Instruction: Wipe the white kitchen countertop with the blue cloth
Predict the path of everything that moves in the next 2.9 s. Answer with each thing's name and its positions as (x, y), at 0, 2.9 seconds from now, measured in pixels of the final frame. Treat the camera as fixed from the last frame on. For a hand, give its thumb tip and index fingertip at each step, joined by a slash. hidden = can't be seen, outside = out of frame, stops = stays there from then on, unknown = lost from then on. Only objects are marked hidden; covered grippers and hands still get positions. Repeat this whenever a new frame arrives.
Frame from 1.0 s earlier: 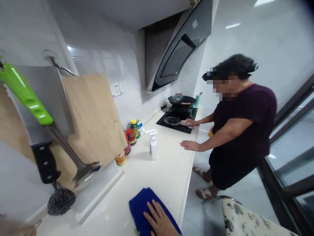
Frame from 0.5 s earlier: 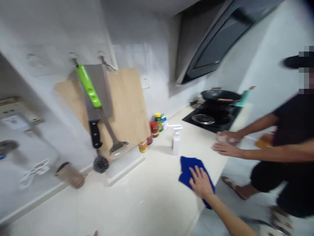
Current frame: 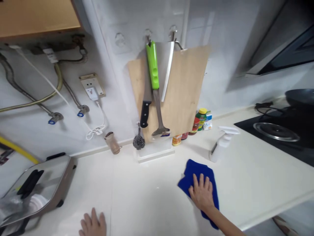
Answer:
blue cloth: (199, 187) (146, 177)
left hand: (99, 214)/(92, 210) (148, 182)/(145, 174)
right hand: (192, 187)/(195, 175) (150, 191)/(147, 174)

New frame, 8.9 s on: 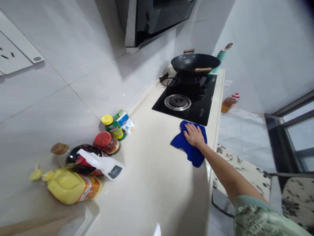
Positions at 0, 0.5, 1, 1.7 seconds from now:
blue cloth: (191, 142) (204, 167) outside outside
right hand: (185, 132)/(186, 125) (201, 156)/(202, 146) (181, 232)/(180, 210) outside

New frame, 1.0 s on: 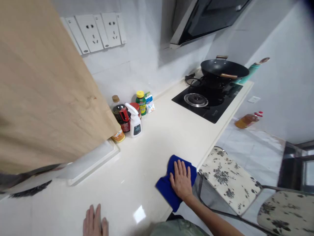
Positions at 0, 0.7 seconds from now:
blue cloth: (176, 181) (136, 202)
left hand: (103, 221)/(99, 206) (140, 195)/(136, 182)
right hand: (172, 174)/(175, 162) (151, 174)/(144, 169)

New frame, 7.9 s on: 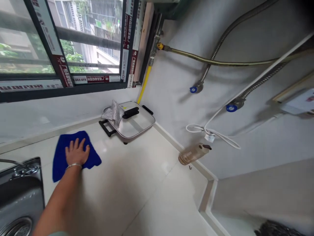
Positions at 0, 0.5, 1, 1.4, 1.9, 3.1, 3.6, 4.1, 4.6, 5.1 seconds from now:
blue cloth: (75, 154) (65, 171) outside outside outside hidden outside outside hidden hidden
left hand: (88, 145)/(83, 140) (80, 158)/(73, 153) (133, 229)/(132, 206) outside outside unknown

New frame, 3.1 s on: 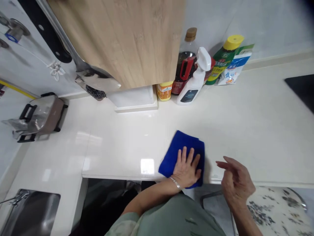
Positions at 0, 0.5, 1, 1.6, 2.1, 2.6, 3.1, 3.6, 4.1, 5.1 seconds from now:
blue cloth: (184, 158) (168, 156) (129, 157) (186, 151) (199, 143) (179, 146) (229, 161) (286, 149) (213, 111) (184, 145)
left hand: (199, 172)/(198, 155) (178, 165)/(182, 154) (137, 168)/(144, 159) (196, 162)/(206, 154) (174, 136)/(178, 127) (139, 135)/(137, 127) (150, 128)/(147, 118) unknown
right hand: (228, 170)/(225, 159) (196, 158)/(192, 151) (192, 159)/(189, 151) (220, 170)/(218, 161) (215, 161)/(226, 151) (174, 140)/(183, 131) (222, 157)/(232, 146) (285, 138)/(309, 136) (206, 105)/(216, 96) (178, 144)/(181, 133)

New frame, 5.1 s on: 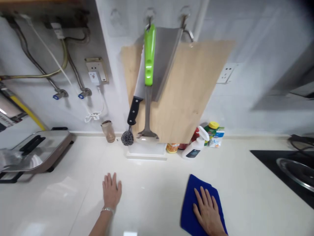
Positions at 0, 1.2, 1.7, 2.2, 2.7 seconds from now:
blue cloth: (202, 206) (141, 203) (211, 211) (156, 197) (115, 176)
left hand: (120, 181)/(116, 174) (120, 184)/(116, 175) (103, 188)/(100, 180) (99, 193)/(93, 185) (99, 195)/(92, 185)
right hand: (194, 205)/(196, 190) (134, 207)/(130, 190) (202, 213)/(199, 197) (150, 198)/(146, 183) (108, 179)/(105, 168)

